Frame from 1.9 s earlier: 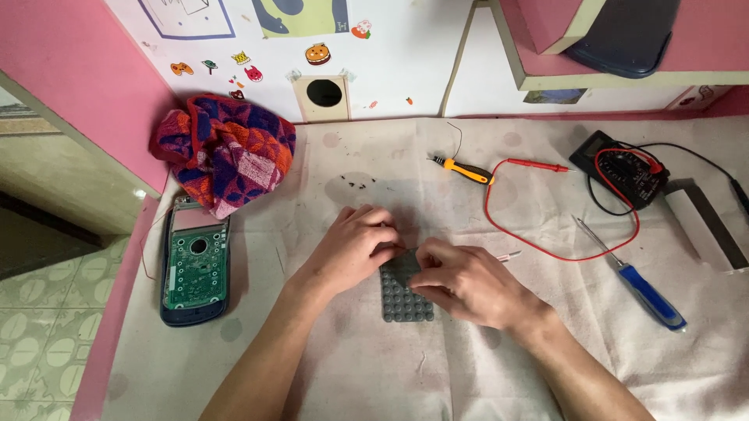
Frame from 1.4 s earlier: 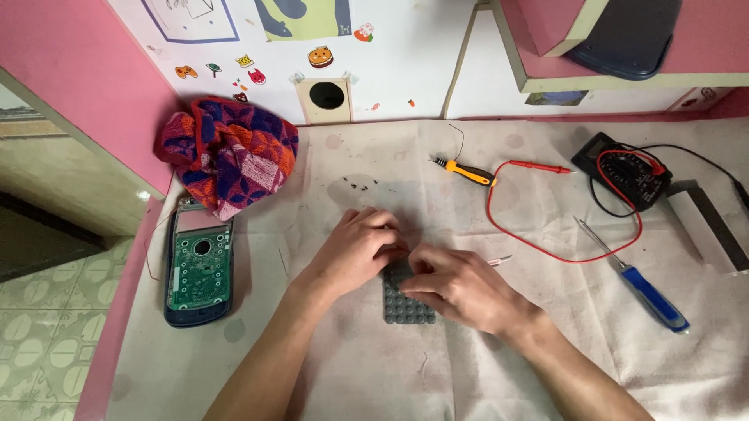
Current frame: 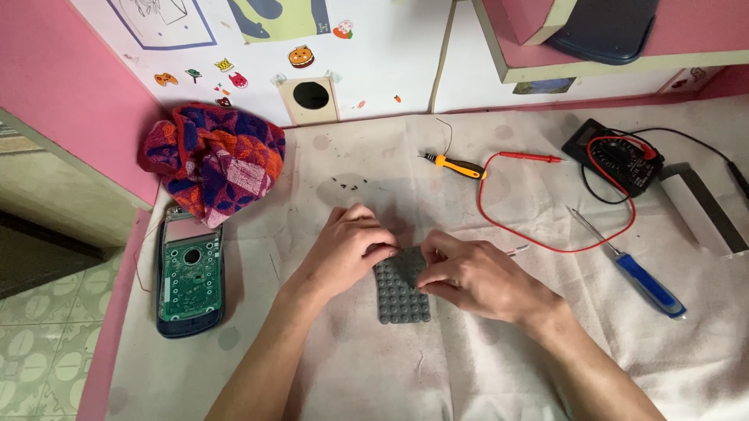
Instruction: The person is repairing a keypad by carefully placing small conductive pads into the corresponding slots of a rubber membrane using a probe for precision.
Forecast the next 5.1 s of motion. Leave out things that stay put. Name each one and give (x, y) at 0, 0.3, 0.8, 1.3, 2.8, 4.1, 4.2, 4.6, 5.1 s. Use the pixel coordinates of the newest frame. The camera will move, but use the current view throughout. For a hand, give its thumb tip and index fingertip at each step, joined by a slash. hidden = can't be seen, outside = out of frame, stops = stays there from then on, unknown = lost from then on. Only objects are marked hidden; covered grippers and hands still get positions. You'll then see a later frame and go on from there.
small dark gray sandpaper piece: (408, 265) (408, 266) (412, 263) (410, 263) (386, 279) (384, 277) (384, 277) (390, 272) (388, 272)
right hand: (430, 288)/(422, 288) (425, 290)/(420, 292) (435, 288)/(432, 289) (433, 287)/(432, 285) (398, 301)/(396, 302) (395, 297)/(396, 299) (395, 302)/(397, 301) (406, 294)/(404, 294) (404, 297)/(402, 296)

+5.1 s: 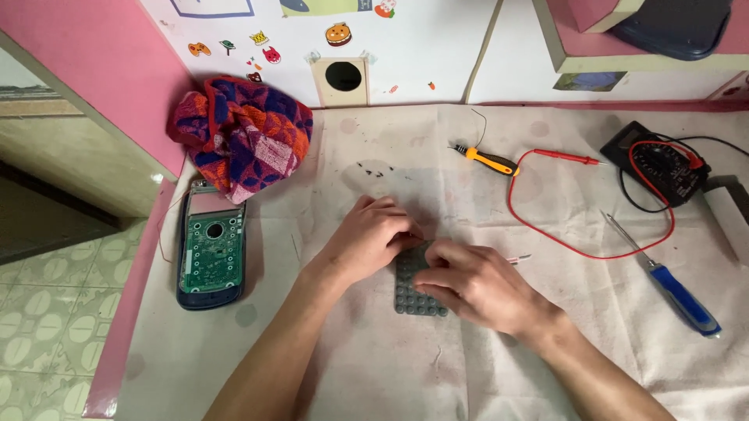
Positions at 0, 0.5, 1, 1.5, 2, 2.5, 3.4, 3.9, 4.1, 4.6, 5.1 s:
right hand: (426, 288)/(425, 287) (423, 289)/(420, 288) (433, 288)/(431, 285) (433, 302)/(432, 301) (428, 290)/(429, 289) (431, 288)/(430, 287) (428, 293)/(425, 293) (426, 284)/(425, 289) (425, 282)/(424, 286) (417, 284)/(421, 285) (432, 280)/(434, 283)

